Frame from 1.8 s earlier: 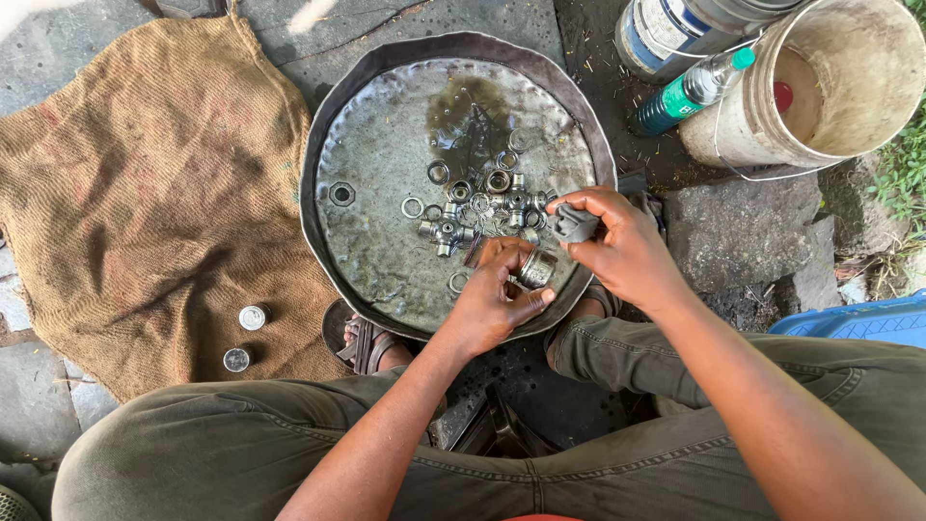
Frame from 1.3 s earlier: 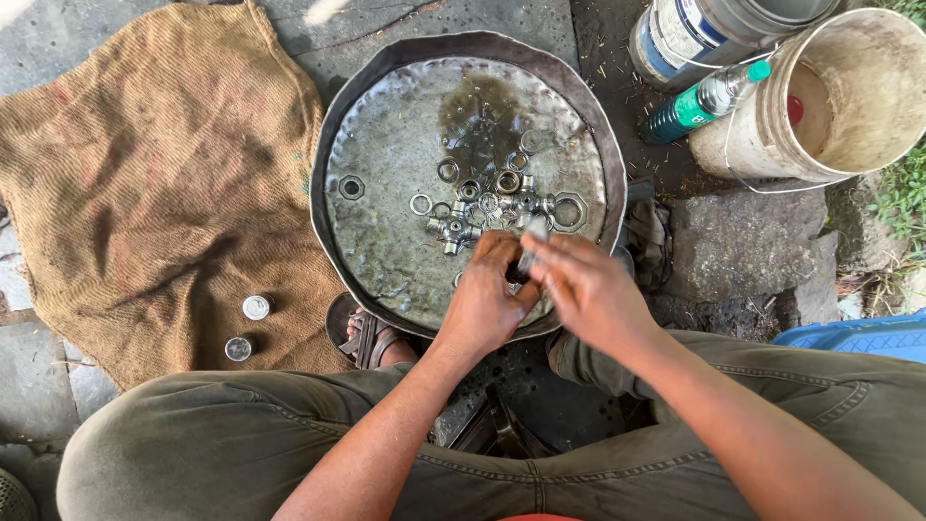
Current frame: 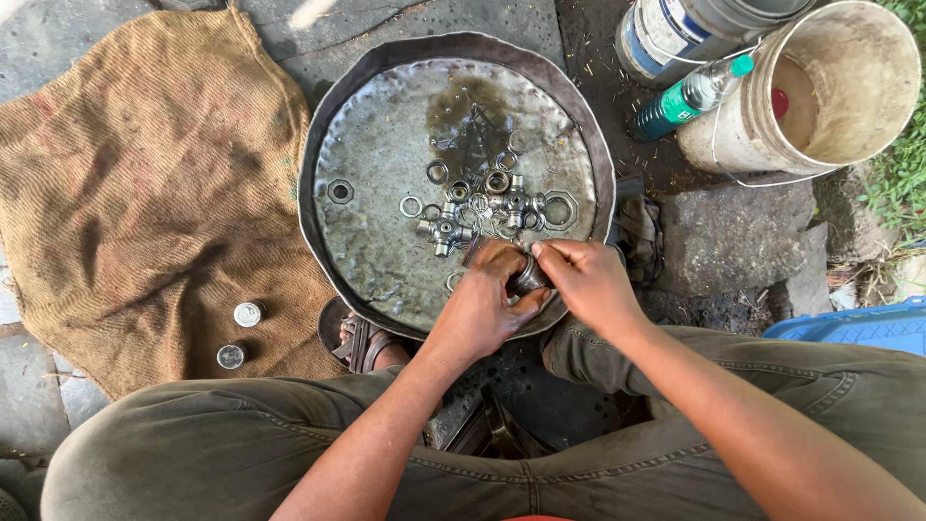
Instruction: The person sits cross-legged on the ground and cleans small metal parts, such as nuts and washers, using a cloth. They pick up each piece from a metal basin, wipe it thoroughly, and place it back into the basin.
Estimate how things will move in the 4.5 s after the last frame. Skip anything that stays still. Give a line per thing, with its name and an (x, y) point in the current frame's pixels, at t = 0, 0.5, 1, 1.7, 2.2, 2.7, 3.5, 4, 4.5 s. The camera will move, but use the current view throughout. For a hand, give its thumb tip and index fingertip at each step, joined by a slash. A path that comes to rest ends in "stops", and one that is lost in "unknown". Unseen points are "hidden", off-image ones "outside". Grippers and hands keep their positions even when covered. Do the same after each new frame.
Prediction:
small grey cloth: hidden (542, 243) (555, 255) (564, 252) (570, 250) (570, 250) (570, 249) hidden hidden
steel bearing cup: (527, 274) (519, 268) (520, 275) (521, 277) (528, 269) (520, 262) (524, 265) (507, 276) (519, 273)
left hand: (539, 298)/(524, 272) (533, 288)/(518, 255) (537, 294)/(524, 262) (535, 296)/(522, 265) (535, 292)/(529, 261) (522, 290)/(521, 252) (519, 288)/(527, 252) (526, 288)/(517, 264) (533, 289)/(520, 256)

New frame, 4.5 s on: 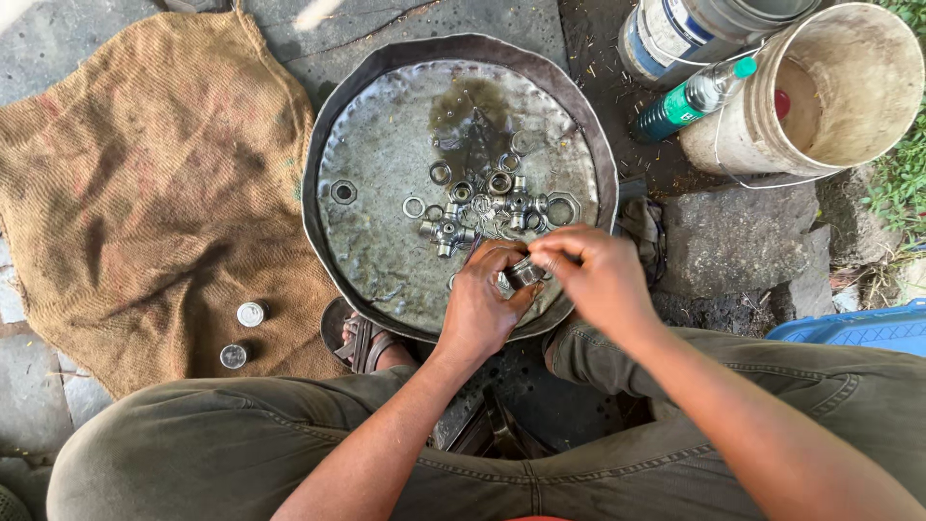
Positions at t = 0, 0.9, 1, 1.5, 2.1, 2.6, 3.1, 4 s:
small grey cloth: hidden (566, 255) (568, 255) hidden hidden hidden (531, 246) (551, 254)
steel bearing cup: (522, 272) (520, 273) (522, 273) (514, 276) (529, 266) (520, 274) (516, 277) (493, 253)
left hand: (535, 288)/(523, 255) (531, 292)/(524, 260) (531, 293)/(525, 260) (524, 292)/(524, 258) (540, 293)/(529, 256) (520, 293)/(520, 256) (515, 296)/(521, 260) (486, 250)/(491, 240)
right hand: (533, 260)/(532, 249) (533, 263)/(530, 252) (536, 262)/(532, 252) (529, 268)/(529, 257) (552, 245)/(544, 240) (531, 262)/(530, 253) (533, 269)/(533, 259) (551, 246)/(541, 225)

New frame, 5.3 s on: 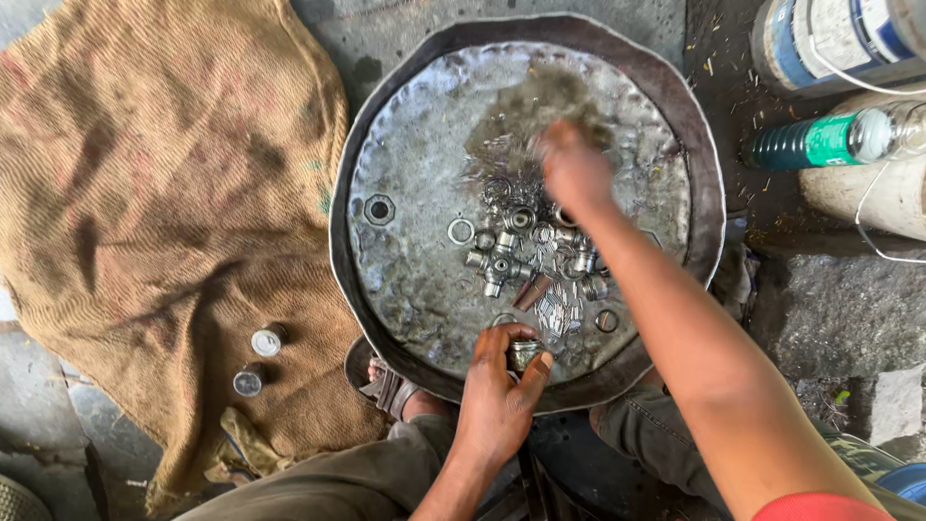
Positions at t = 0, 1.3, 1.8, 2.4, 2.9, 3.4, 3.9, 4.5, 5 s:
small grey cloth: hidden (667, 412) outside outside outside outside outside (677, 500) (677, 467)
steel bearing cup: (524, 355) (550, 408) (576, 438) (596, 468) (610, 475) (612, 475) (621, 495) outside outside
left hand: (545, 356)/(527, 332) (544, 334)/(546, 347) (572, 361)/(581, 370) (592, 392)/(606, 396) (614, 457)/(629, 407) (620, 454)/(623, 407) (614, 415)/(629, 416) (605, 442)/(609, 410) (573, 410)/(602, 430)
right hand: (556, 163)/(534, 140) (650, 406)/(637, 389) outside/(628, 513) outside outside outside outside (640, 520)/(641, 473) (644, 517)/(624, 497)

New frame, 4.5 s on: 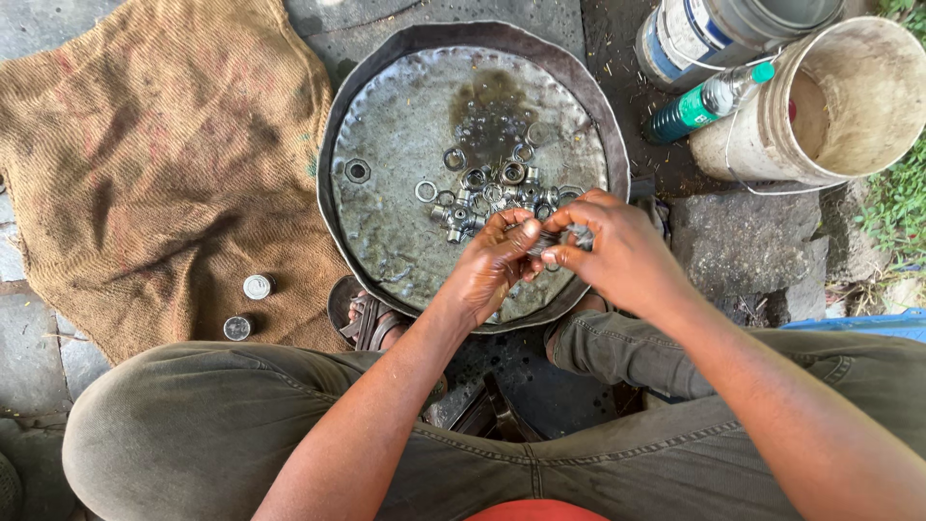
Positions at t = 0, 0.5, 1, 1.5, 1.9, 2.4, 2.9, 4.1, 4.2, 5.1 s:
small grey cloth: (573, 237) (576, 229) (578, 222) (580, 215) (588, 216) (561, 237) hidden hidden hidden (479, 187)
steel bearing cup: (538, 242) (518, 237) (509, 228) (492, 202) (477, 178) (329, 222) (236, 249) (227, 229) stops
steel bearing cup: hidden hidden hidden hidden hidden hidden hidden hidden (449, 193) (429, 187)
left hand: (525, 220)/(532, 218) (500, 191)/(525, 223) (503, 199)/(519, 210) (515, 235)/(518, 188) (507, 202)/(505, 169) (332, 238)/(328, 230) (226, 232)/(210, 233) (455, 197)/(449, 182) (455, 199)/(448, 184) (447, 213)/(429, 174)
right hand: (550, 257)/(549, 228) (551, 250)/(535, 232) (522, 268)/(517, 243) (562, 228)/(557, 214) (571, 227)/(567, 216) (548, 248)/(542, 235) (541, 251)/(534, 236) (546, 222)/(555, 219) (523, 226)/(546, 217) (466, 170)/(466, 171)

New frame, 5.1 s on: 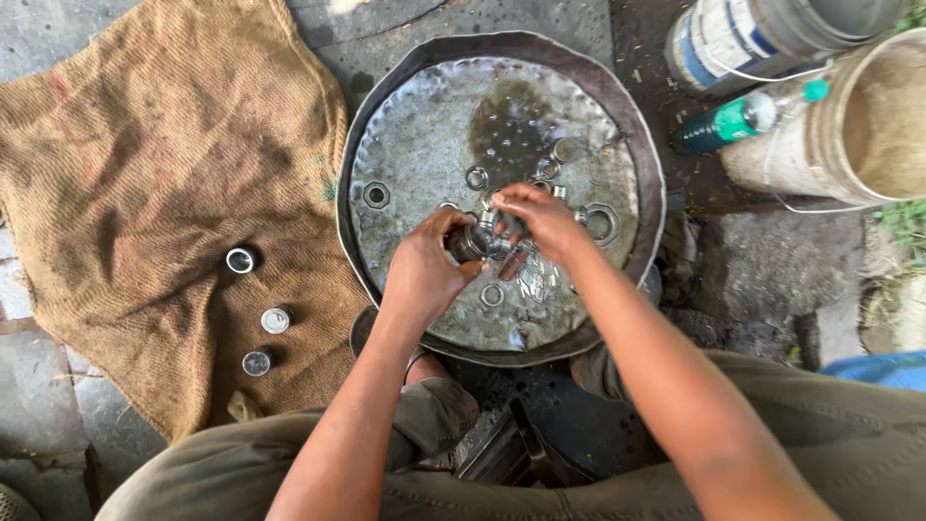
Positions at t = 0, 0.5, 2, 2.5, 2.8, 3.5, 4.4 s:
small grey cloth: (511, 223) (512, 127) (551, 246) (580, 291) (571, 308) (598, 301) (605, 309)
steel bearing cup: (467, 242) (479, 224) (511, 267) (533, 289) (545, 283) (577, 279) (585, 293)
left hand: (489, 271)/(467, 227) (503, 244)/(475, 209) (494, 233)/(513, 278) (514, 258)/(532, 300) (551, 272)/(536, 270) (588, 289)/(575, 259) (602, 321)/(584, 276)
right hand: (498, 206)/(497, 205) (513, 163)/(507, 133) (546, 264)/(534, 236) (579, 279)/(574, 263) (581, 279)/(559, 269) (596, 283)/(584, 281) (598, 320)/(576, 289)

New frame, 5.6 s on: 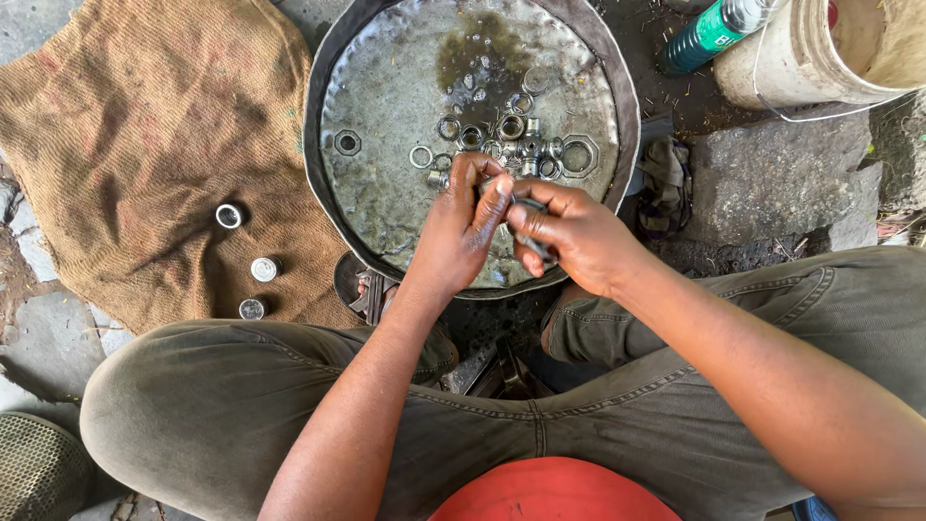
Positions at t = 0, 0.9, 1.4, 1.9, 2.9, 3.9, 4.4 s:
left hand: (502, 183)/(492, 169) (490, 175)/(497, 185) (498, 186)/(500, 184) (502, 190)/(497, 174) (492, 183)/(496, 200) (495, 184)/(507, 194) (491, 188)/(500, 185)

